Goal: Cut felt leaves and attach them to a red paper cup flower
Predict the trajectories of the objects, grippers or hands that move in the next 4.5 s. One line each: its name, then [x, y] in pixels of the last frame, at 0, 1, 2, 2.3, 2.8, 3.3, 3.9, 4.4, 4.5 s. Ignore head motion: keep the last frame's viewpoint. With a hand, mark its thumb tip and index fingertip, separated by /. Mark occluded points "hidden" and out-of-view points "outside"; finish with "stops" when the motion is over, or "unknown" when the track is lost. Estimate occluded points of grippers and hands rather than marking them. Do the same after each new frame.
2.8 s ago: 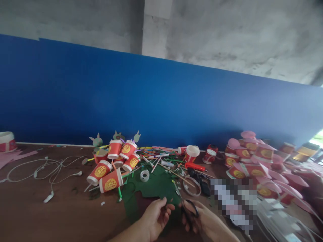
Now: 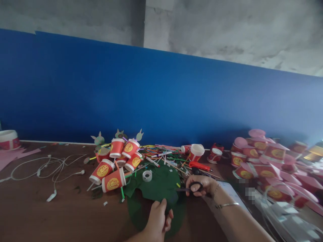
black-handled scissors: [190, 189] [184, 186] [185, 196] [186, 196] [184, 201] [183, 204] [179, 203] [178, 197] [172, 199]
left hand: [165, 199]/[165, 206] [169, 196]/[166, 208] [169, 194]/[167, 206] [156, 189]/[159, 201] [157, 189]/[158, 201] [157, 189]/[158, 201] [158, 188]/[158, 200] [158, 190]/[160, 199] [154, 189]/[160, 197]
right hand: [193, 191]/[188, 197] [188, 191]/[182, 194] [183, 201]/[180, 204] [184, 200]/[182, 203] [181, 208]/[178, 206] [173, 206]/[174, 210] [168, 201]/[168, 205] [167, 197]/[166, 199] [166, 198]/[166, 201]

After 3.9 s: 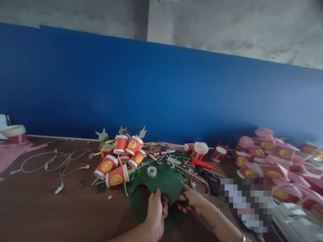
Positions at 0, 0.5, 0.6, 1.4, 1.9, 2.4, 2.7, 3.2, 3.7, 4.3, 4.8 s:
black-handled scissors: [182, 200] [181, 194] [175, 196] [176, 182] [172, 180] [172, 179] [171, 178] [171, 176] [170, 176] [172, 175] [169, 173]
large green felt sheet: [163, 182] [163, 182] [162, 182] [157, 179] [157, 180] [157, 179] [157, 179] [157, 178] [159, 179] [159, 182] [162, 182]
left hand: [161, 185]/[161, 196] [161, 186]/[163, 195] [158, 185]/[163, 193] [155, 183]/[154, 189] [158, 182]/[157, 190] [159, 183]/[159, 189] [158, 182]/[161, 189] [153, 181]/[158, 189] [153, 179]/[158, 188] [147, 177]/[152, 190] [146, 174]/[145, 185]
right hand: [171, 198]/[171, 202] [170, 194]/[169, 195] [169, 194]/[169, 198] [177, 188]/[173, 192] [170, 187]/[168, 187] [171, 183]/[169, 187] [172, 181]/[169, 184] [172, 182]/[167, 181] [172, 179]/[168, 182] [174, 178]/[169, 181] [172, 177]/[167, 180]

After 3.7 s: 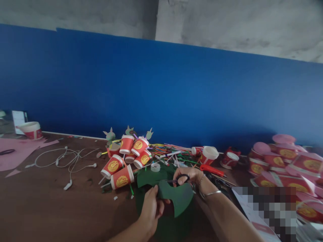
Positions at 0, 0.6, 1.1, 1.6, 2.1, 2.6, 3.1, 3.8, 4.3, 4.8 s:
black-handled scissors: [177, 180] [178, 180] [176, 178] [174, 180] [174, 180] [173, 178] [179, 175] [184, 170] [174, 175] [171, 181]
large green felt sheet: [168, 186] [169, 189] [171, 189] [172, 191] [173, 193] [173, 194] [175, 195] [189, 188] stops
small green felt piece: hidden hidden hidden hidden hidden hidden hidden [156, 170] [145, 167] [152, 169]
left hand: [159, 183]/[163, 192] [152, 180]/[158, 194] [152, 177]/[151, 188] unknown
right hand: [178, 184]/[174, 187] [181, 183]/[175, 186] [179, 182]/[173, 185] [177, 183]/[171, 187] [178, 184]/[171, 187] [176, 185]/[169, 186] [181, 179]/[174, 181] [178, 173]/[178, 166] [168, 177]/[167, 178] [165, 183]/[164, 184]

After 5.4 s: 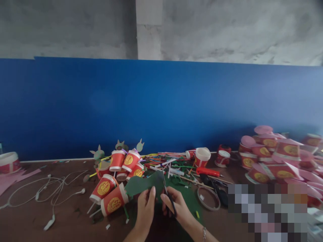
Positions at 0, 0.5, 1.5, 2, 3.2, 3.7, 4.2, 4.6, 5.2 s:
black-handled scissors: [167, 193] [166, 193] [168, 194] [167, 192] [168, 192] [173, 185] [169, 191] [167, 193] [168, 194]
left hand: [155, 187]/[155, 199] [154, 187]/[153, 198] [158, 188]/[154, 206] [157, 188]/[150, 204] [155, 189]/[151, 200] [160, 193]/[159, 201] [157, 189]/[157, 193] stops
right hand: [161, 196]/[162, 199] [159, 196]/[162, 200] [161, 197]/[163, 199] [160, 197]/[163, 198] [161, 197]/[165, 200] [168, 186]/[168, 191] [163, 194]/[165, 196] [161, 201]/[165, 201] [161, 199]/[166, 203]

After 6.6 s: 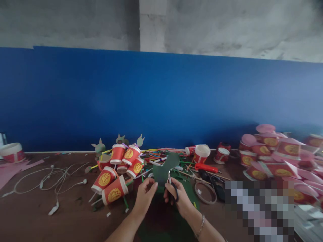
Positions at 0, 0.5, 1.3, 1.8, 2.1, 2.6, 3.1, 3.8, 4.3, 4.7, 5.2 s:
black-handled scissors: [170, 183] [165, 192] [162, 192] [162, 193] [162, 193] [162, 192] [162, 192] [164, 192] [164, 192] stops
small green felt piece: [165, 169] [150, 162] [161, 168] [161, 168] [161, 168] [161, 168] [162, 168] [164, 168] [166, 172] [167, 174] [168, 178]
left hand: [158, 183]/[156, 188] [147, 175]/[146, 184] [153, 179]/[151, 186] [153, 179]/[151, 186] [153, 179]/[151, 186] [154, 180]/[151, 187] stops
right hand: [164, 183]/[166, 186] [162, 198]/[161, 201] [157, 199]/[158, 200] [157, 198]/[159, 201] [157, 197]/[160, 201] [156, 199]/[159, 201] [156, 199]/[159, 200] [158, 198]/[161, 200] [159, 200]/[162, 201] [160, 200]/[164, 202] [161, 199]/[164, 202]

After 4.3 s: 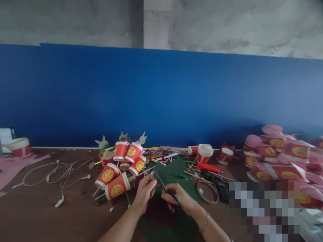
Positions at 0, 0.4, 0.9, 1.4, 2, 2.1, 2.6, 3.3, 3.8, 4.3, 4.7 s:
black-handled scissors: [166, 190] [168, 191] [168, 191] [169, 191] [169, 191] [169, 190] [171, 183] [166, 187] [167, 192] stops
small green felt piece: [168, 170] [169, 172] [170, 176] [171, 177] [171, 177] [171, 179] [167, 173] [166, 169] [164, 174] stops
right hand: [161, 197]/[163, 198] [162, 198]/[165, 199] [163, 196]/[166, 199] [164, 196]/[167, 201] [164, 196]/[167, 200] [165, 195]/[167, 199] [172, 180]/[166, 190] [159, 191]/[162, 193] [163, 198]/[164, 199] stops

